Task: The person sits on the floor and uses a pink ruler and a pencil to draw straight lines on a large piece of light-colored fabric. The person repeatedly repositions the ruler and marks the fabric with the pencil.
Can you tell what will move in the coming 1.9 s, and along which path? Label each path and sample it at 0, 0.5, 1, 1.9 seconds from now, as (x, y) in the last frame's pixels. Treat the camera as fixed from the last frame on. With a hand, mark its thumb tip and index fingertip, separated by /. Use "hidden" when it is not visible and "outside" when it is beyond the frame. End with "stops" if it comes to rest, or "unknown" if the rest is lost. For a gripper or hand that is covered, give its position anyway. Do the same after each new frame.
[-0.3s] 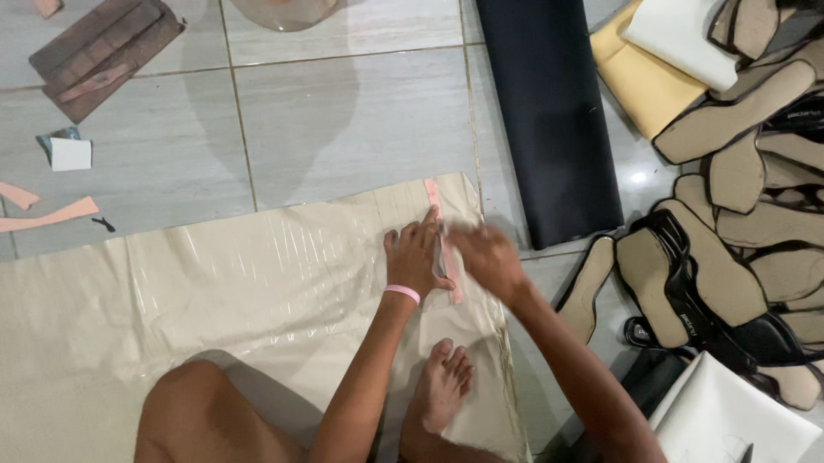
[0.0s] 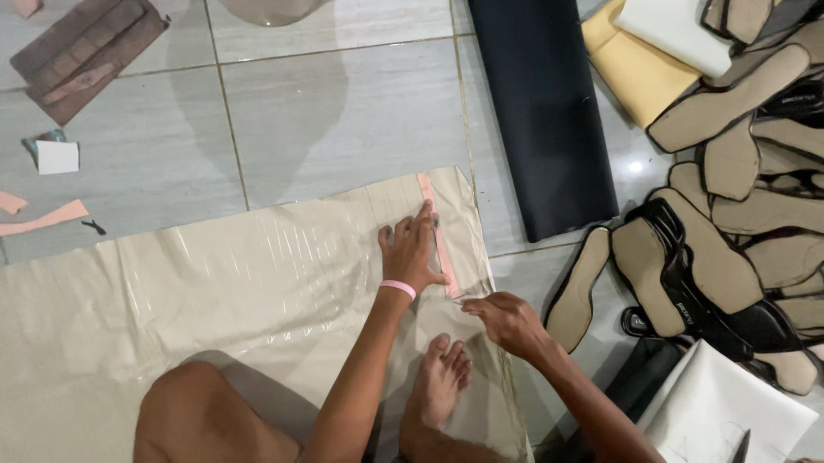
pink ruler strip: (438, 235) (439, 233) (452, 232) (459, 233)
thin pencil: (463, 304) (451, 231) (490, 236) (500, 254)
left hand: (448, 284)/(432, 219) (450, 288)/(427, 208) (461, 286)/(440, 212) (469, 286)/(449, 217)
right hand: (487, 313)/(469, 310) (474, 243)/(462, 237) (493, 232)/(490, 231) (475, 299)/(469, 253)

